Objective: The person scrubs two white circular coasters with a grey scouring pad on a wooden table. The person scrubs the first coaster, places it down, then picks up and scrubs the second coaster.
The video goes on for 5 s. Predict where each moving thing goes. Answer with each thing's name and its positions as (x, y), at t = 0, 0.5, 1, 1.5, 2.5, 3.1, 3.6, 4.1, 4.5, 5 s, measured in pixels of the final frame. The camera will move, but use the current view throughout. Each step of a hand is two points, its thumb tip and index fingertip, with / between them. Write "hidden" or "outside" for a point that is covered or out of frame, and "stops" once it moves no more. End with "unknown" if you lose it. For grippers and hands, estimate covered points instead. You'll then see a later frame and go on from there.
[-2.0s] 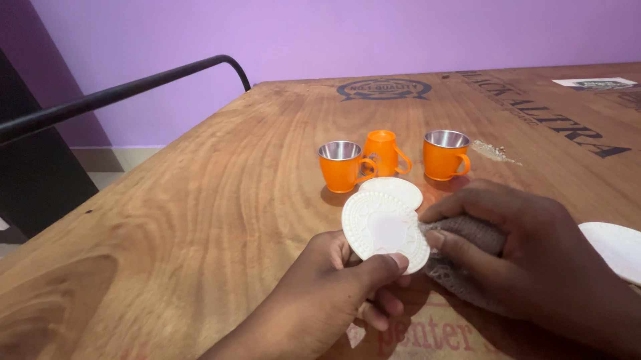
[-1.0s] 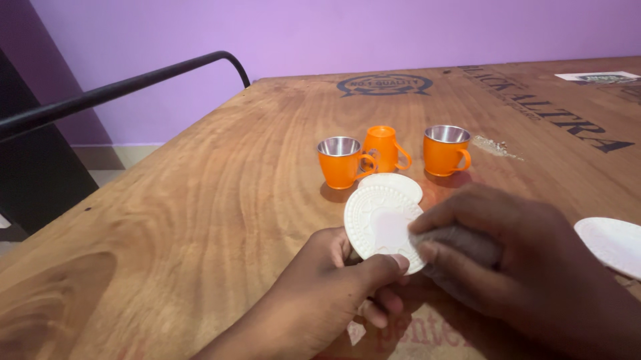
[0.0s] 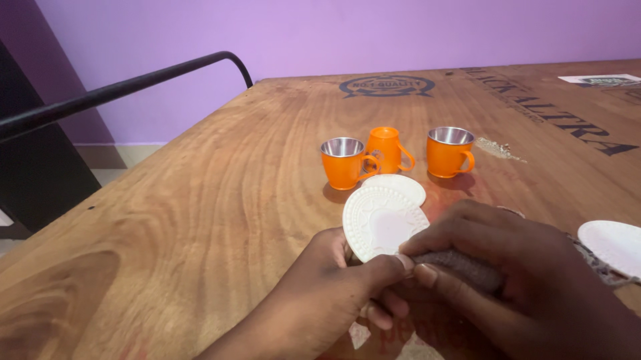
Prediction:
white embossed round coaster: (387, 230) (386, 229) (384, 231) (387, 230) (393, 223) (400, 227) (394, 230) (391, 223) (393, 219) (384, 222)
grey scouring pad: (461, 270) (464, 258) (465, 254) (466, 253) (462, 256) (470, 251) (464, 256) (463, 258) (468, 251) (464, 260)
left hand: (405, 265)/(411, 266) (407, 259)/(414, 263) (414, 262)/(415, 264) (412, 268)/(411, 268) (409, 262)/(411, 266) (401, 259)/(415, 272) (397, 274)/(416, 245) (405, 269)/(412, 259) (402, 266)/(411, 265) (402, 266)/(412, 265)
right hand: (433, 274)/(421, 251) (431, 266)/(428, 247) (431, 253)/(427, 232) (433, 256)/(430, 231) (434, 268)/(427, 243) (443, 254)/(436, 232) (433, 258)/(434, 241) (435, 265)/(432, 247) (439, 255)/(442, 244) (428, 278)/(425, 257)

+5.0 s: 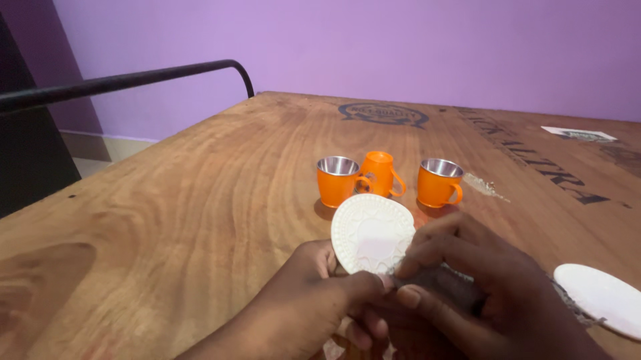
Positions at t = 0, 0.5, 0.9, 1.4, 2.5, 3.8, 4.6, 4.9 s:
white embossed round coaster: (374, 241) (374, 245) (372, 248) (368, 248) (371, 246) (376, 248) (372, 260) (372, 254)
grey scouring pad: (447, 286) (446, 280) (450, 290) (456, 277) (451, 276) (455, 287) (451, 281) (454, 295)
left hand: (387, 286)/(396, 286) (385, 267)/(395, 279) (383, 269)/(389, 279) (383, 269)/(397, 278) (391, 287)/(393, 296) (391, 296)/(394, 304) stops
right hand: (410, 301)/(410, 279) (416, 295)/(411, 268) (413, 298)/(406, 274) (420, 286)/(417, 261) (422, 276)/(420, 256) (424, 295)/(418, 277) (416, 281)/(416, 266) (422, 299)/(408, 277)

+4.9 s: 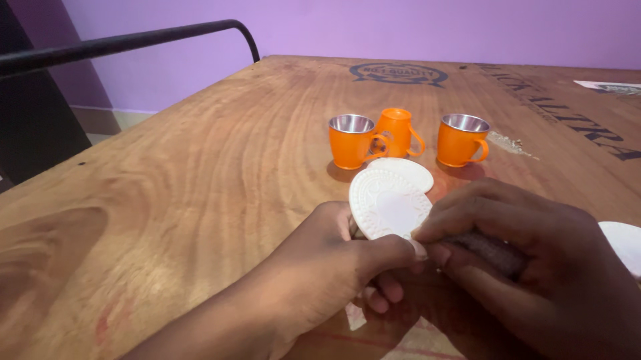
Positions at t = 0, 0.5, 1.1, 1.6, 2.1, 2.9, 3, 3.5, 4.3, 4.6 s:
grey scouring pad: (485, 252) (480, 252) (479, 253) (478, 242) (480, 238) (485, 255) (481, 244) (486, 250) (480, 234) (476, 257)
right hand: (447, 257)/(432, 234) (445, 260)/(435, 238) (443, 264)/(437, 244) (440, 246)/(435, 230) (443, 238)/(441, 221) (443, 261)/(438, 242) (444, 248)/(440, 233) (440, 258)/(434, 242) (443, 237)/(440, 220) (436, 269)/(431, 250)

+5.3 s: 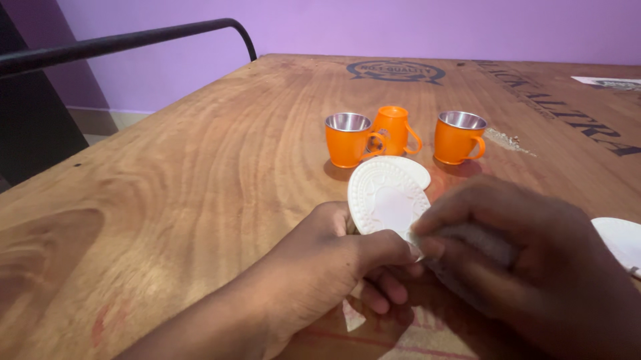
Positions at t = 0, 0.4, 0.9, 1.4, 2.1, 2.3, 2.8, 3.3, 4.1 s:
left hand: (411, 254)/(416, 266) (400, 236)/(414, 250) (403, 241)/(409, 253) (410, 244)/(419, 249) (406, 258)/(414, 260) (407, 257)/(415, 268) (416, 262)/(419, 260) (414, 249)/(422, 251) (405, 247)/(413, 252)
right hand: (441, 253)/(433, 236) (442, 257)/(432, 236) (438, 249)/(433, 232) (437, 238)/(435, 220) (438, 265)/(432, 243) (440, 248)/(435, 230) (441, 253)/(433, 231) (439, 256)/(433, 236) (437, 249)/(430, 231)

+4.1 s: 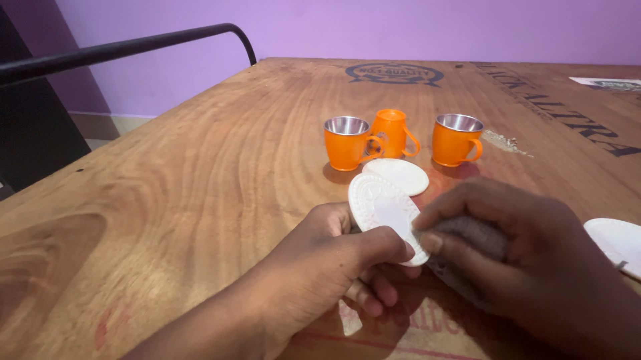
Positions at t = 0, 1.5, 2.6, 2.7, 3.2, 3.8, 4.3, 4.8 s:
left hand: (403, 247)/(411, 252) (407, 248)/(414, 253) (403, 246)/(413, 256) (405, 244)/(417, 250) (405, 247)/(413, 252) (404, 245)/(412, 252) (408, 232)/(413, 243) (408, 232)/(414, 240)
right hand: (436, 249)/(429, 231) (437, 241)/(433, 223) (432, 243)/(427, 228) (434, 244)/(429, 226) (435, 243)/(432, 224) (441, 233)/(442, 220) stops

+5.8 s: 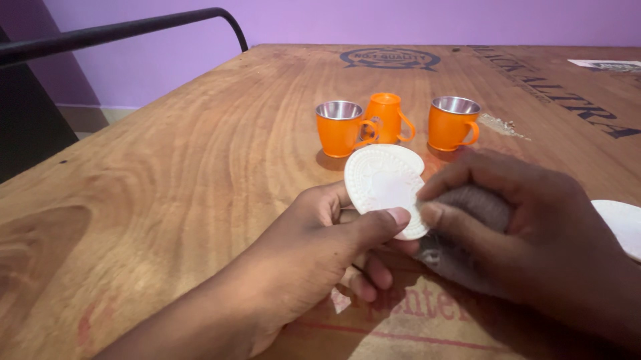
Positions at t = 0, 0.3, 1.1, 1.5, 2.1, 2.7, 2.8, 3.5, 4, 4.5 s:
grey scouring pad: (469, 218) (467, 228) (464, 218) (457, 237) (455, 239) (457, 228) (456, 236) (459, 245) (458, 246) (466, 245)
left hand: (406, 213)/(411, 222) (401, 215)/(406, 224) (405, 214)/(407, 230) (405, 208)/(412, 218) (403, 221)/(403, 229) (402, 219)/(405, 215) (401, 218)/(404, 222) (402, 213)/(402, 223) (391, 214)/(396, 222) (392, 209)/(400, 204)
right hand: (434, 219)/(434, 205) (425, 235)/(424, 218) (434, 211)/(434, 198) (419, 234)/(409, 221) (422, 228)/(421, 212) (428, 218)/(431, 203) (427, 228)/(424, 210) (423, 228)/(418, 225) (422, 217)/(419, 212) (431, 224)/(425, 212)

